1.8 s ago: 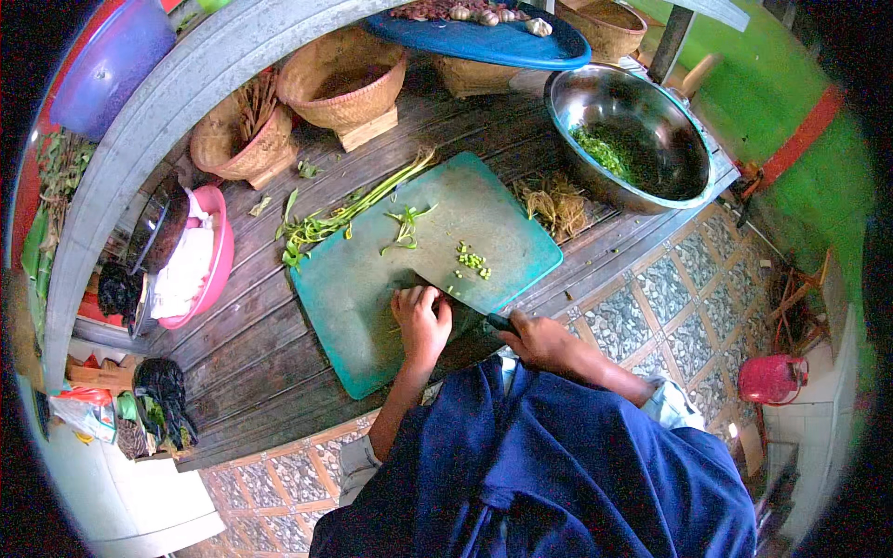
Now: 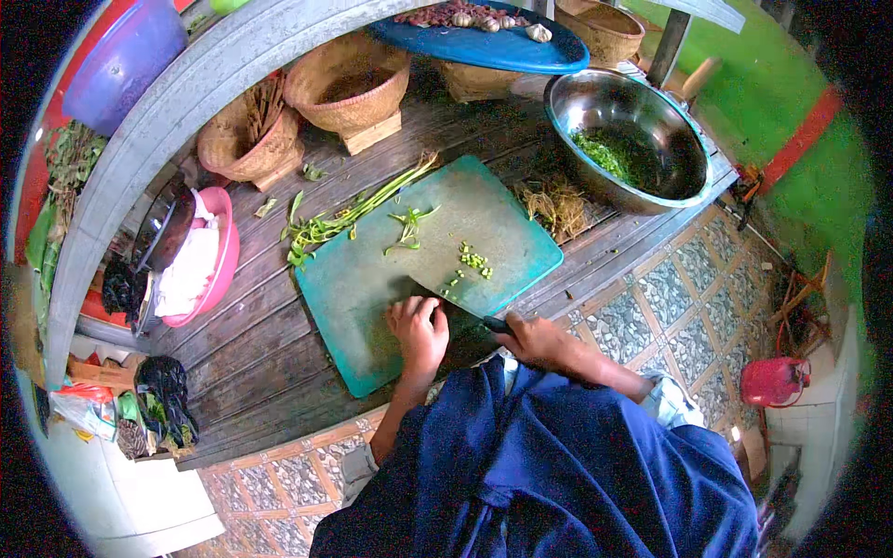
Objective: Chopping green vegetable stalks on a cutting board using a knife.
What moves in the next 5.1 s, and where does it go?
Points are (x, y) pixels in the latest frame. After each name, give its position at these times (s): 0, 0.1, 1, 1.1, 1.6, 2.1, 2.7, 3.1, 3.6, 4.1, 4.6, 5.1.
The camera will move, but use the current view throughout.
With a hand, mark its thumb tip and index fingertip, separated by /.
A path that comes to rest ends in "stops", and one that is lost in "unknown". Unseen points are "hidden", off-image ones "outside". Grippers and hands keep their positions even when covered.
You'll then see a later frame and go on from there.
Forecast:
black-handled kitchen knife: (463, 308) (473, 313) (471, 310) (482, 296) (478, 309) (474, 306) (462, 304) (477, 307) (457, 304) (472, 309) (461, 301) (475, 314)
right hand: (496, 338)/(508, 319) (505, 340)/(517, 323) (507, 339)/(520, 319) (515, 331)/(529, 317) (513, 338)/(529, 329) (508, 334)/(521, 317) (493, 333)/(509, 319) (514, 337)/(527, 320) (490, 332)/(506, 318) (511, 336)/(525, 322) (494, 330)/(509, 318) (513, 338)/(528, 325)

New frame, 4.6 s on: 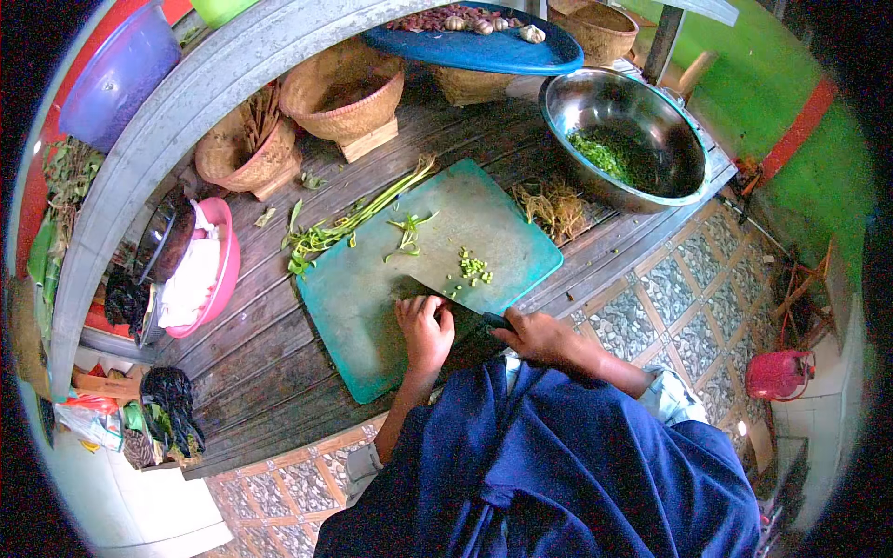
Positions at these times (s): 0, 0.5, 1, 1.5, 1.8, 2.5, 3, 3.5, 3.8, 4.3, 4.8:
black-handled kitchen knife: (462, 307) (476, 319) (478, 317) (478, 318) (460, 309) (467, 316) (484, 309) (467, 312) (473, 315) stops
right hand: (496, 334)/(510, 322) (514, 342)/(529, 328) (512, 342)/(523, 327) (513, 345)/(526, 328) (492, 337)/(506, 322) (502, 343)/(516, 328) (516, 339)/(528, 326) (499, 339)/(514, 325) (506, 341)/(521, 325) (503, 342)/(515, 327) (511, 342)/(525, 327)

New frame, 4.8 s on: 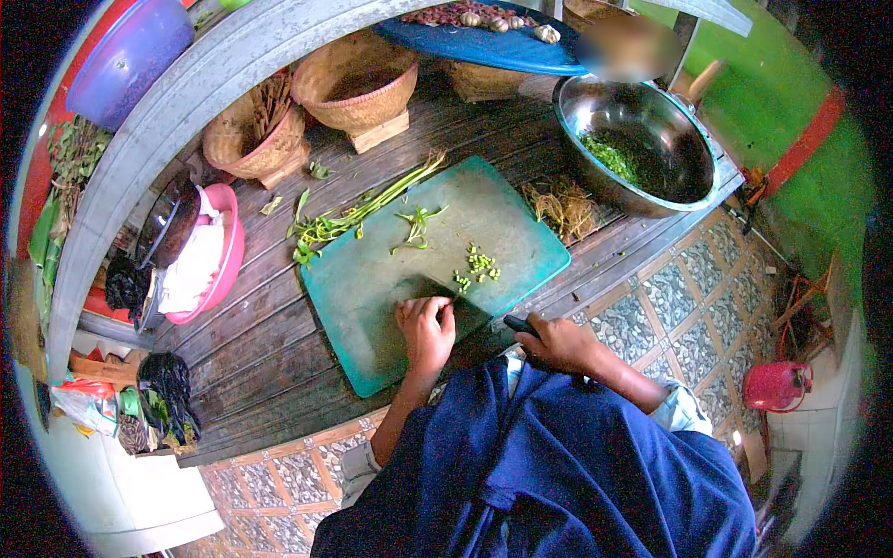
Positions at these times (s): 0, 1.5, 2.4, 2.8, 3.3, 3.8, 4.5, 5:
black-handled kitchen knife: (483, 311) (475, 310) (480, 315) (477, 316) (492, 322) (503, 258) (513, 231) (510, 232)
short bunch of green stalks: (441, 311) (443, 314) (439, 312) (439, 312) (419, 302) hidden hidden hidden
left hand: (450, 307)/(448, 303) (450, 308)/(447, 305) (449, 308)/(441, 304) (448, 310)/(440, 305) (428, 298)/(421, 292) (400, 255)/(395, 248) (406, 220)/(416, 216) (400, 245)/(415, 247)
right hand: (516, 339)/(531, 325) (507, 337)/(521, 326) (512, 340)/(527, 330) (512, 343)/(525, 333) (531, 347)/(541, 334) (530, 295)/(544, 292) (529, 265)/(539, 275) (530, 265)/(538, 277)

